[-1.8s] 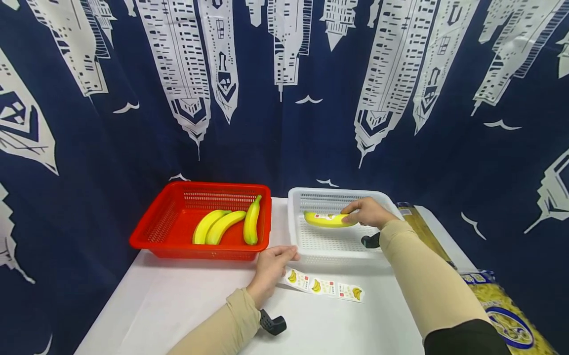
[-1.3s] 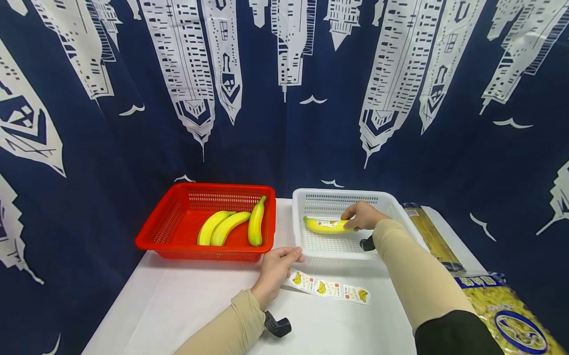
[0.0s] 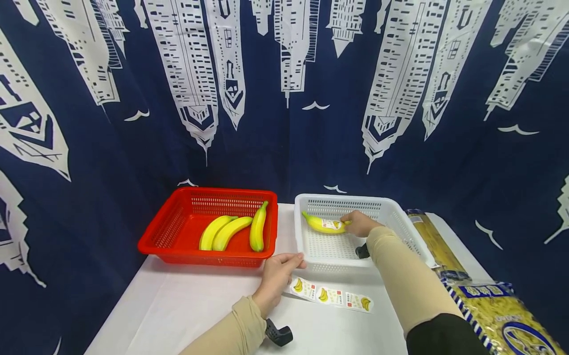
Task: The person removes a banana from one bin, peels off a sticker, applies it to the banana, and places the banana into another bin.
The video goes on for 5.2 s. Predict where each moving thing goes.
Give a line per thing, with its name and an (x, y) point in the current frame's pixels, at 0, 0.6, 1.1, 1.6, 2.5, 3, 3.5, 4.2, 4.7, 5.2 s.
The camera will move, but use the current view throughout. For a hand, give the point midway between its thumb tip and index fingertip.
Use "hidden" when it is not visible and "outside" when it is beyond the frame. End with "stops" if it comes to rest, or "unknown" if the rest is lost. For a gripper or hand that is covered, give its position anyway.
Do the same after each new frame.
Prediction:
yellow banana: (212, 229) (212, 229) (212, 229) (212, 229) (212, 229) (212, 229) (212, 229) (217, 225) (214, 212) (224, 200)
left hand: (310, 257) (311, 260) (281, 231) (236, 208) (220, 198) (214, 212) (217, 228) (215, 233) (217, 215) (226, 202)
right hand: (350, 226) (349, 223) (352, 208) (328, 224) (277, 252) stops

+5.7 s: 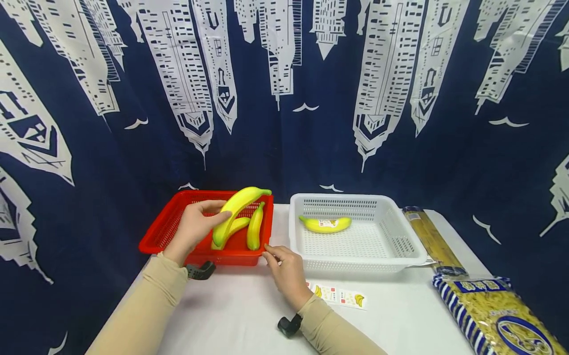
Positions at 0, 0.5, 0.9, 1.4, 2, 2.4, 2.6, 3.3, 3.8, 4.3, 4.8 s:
yellow banana: (234, 207) (246, 240) (241, 240) (240, 242) (270, 266) (275, 276) (275, 278) (279, 296) (282, 306) stops
left hand: (236, 209) (245, 245) (242, 246) (243, 247) (268, 268) (274, 277) (274, 279) (281, 294) (285, 301) stops
right hand: (269, 249) (269, 249) (267, 250) (299, 255) (324, 267) (316, 280) (317, 285) (320, 307) (322, 317) (323, 308) (320, 284)

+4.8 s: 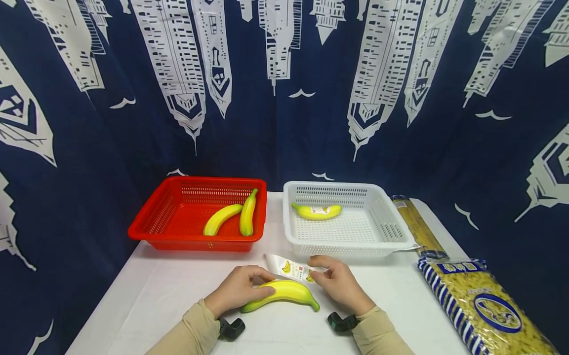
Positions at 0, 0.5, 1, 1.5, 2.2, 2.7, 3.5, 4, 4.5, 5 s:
white strip of stickers: (307, 274) (305, 275) (297, 272) (294, 270) (296, 268) (293, 276) (293, 273) (295, 267) stops
banana label sticker: (293, 269) (292, 273) (287, 272) (283, 266) (286, 260) (285, 279) (283, 279) (282, 273) (279, 269) (277, 266)
left hand: (282, 285) (284, 279) (282, 267) (276, 258) (281, 267) (292, 282) (285, 275) (280, 270) (276, 266) (274, 266)
right hand: (315, 270) (310, 277) (309, 275) (306, 269) (304, 272) (294, 281) (295, 280) (305, 272) (311, 269) (313, 268)

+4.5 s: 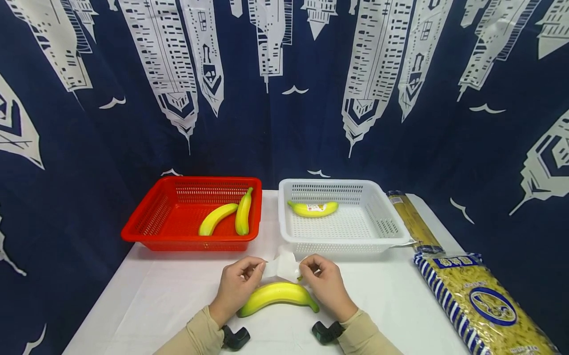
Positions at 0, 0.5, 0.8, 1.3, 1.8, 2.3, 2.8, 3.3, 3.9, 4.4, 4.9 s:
banana label sticker: (273, 268) (271, 266) (272, 264) (276, 268) (278, 267) (280, 268) (283, 272) (282, 276) (278, 289) stops
left hand: (271, 266) (269, 265) (267, 263) (269, 265) (271, 265) (273, 268) (280, 279) (277, 270) (275, 291) stops
right hand: (307, 268) (308, 267) (309, 266) (306, 265) (302, 264) (299, 266) (299, 267) (298, 272) (290, 285) (289, 291) (287, 288)

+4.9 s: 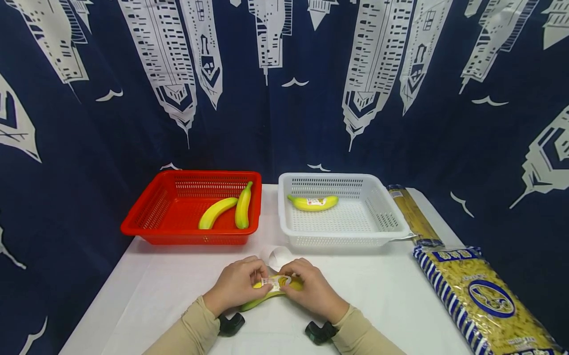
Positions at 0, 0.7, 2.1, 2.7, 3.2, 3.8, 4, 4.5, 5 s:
yellow banana: (277, 287) (277, 289) (277, 290) (277, 291) (279, 291) (311, 281) (320, 272) (332, 256) (324, 207)
banana label sticker: (276, 283) (277, 284) (278, 285) (279, 286) (280, 287) (312, 278) (322, 269) (335, 253) (328, 203)
left hand: (274, 284) (281, 283) (281, 286) (279, 288) (277, 291) (280, 250) (288, 237) (293, 232) (292, 233)
right hand: (286, 282) (288, 285) (287, 289) (291, 289) (302, 293) (336, 285) (345, 280) (359, 263) (352, 213)

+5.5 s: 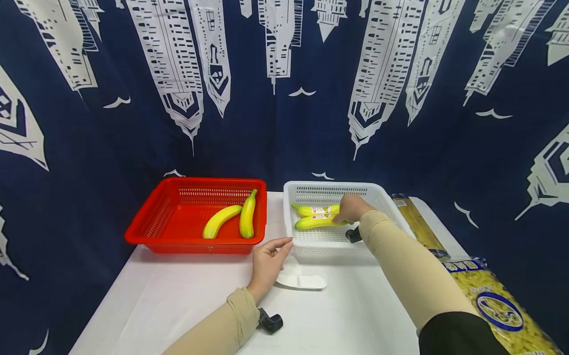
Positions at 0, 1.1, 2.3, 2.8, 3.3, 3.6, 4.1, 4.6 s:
yellow banana: (220, 218) (220, 218) (220, 218) (220, 218) (225, 216) (224, 217) (223, 212) (227, 205)
left hand: (299, 242) (299, 242) (247, 196) (220, 192) (224, 224) (219, 230) (220, 219) (221, 212)
right hand: (346, 221) (344, 224) (278, 228) (264, 242) stops

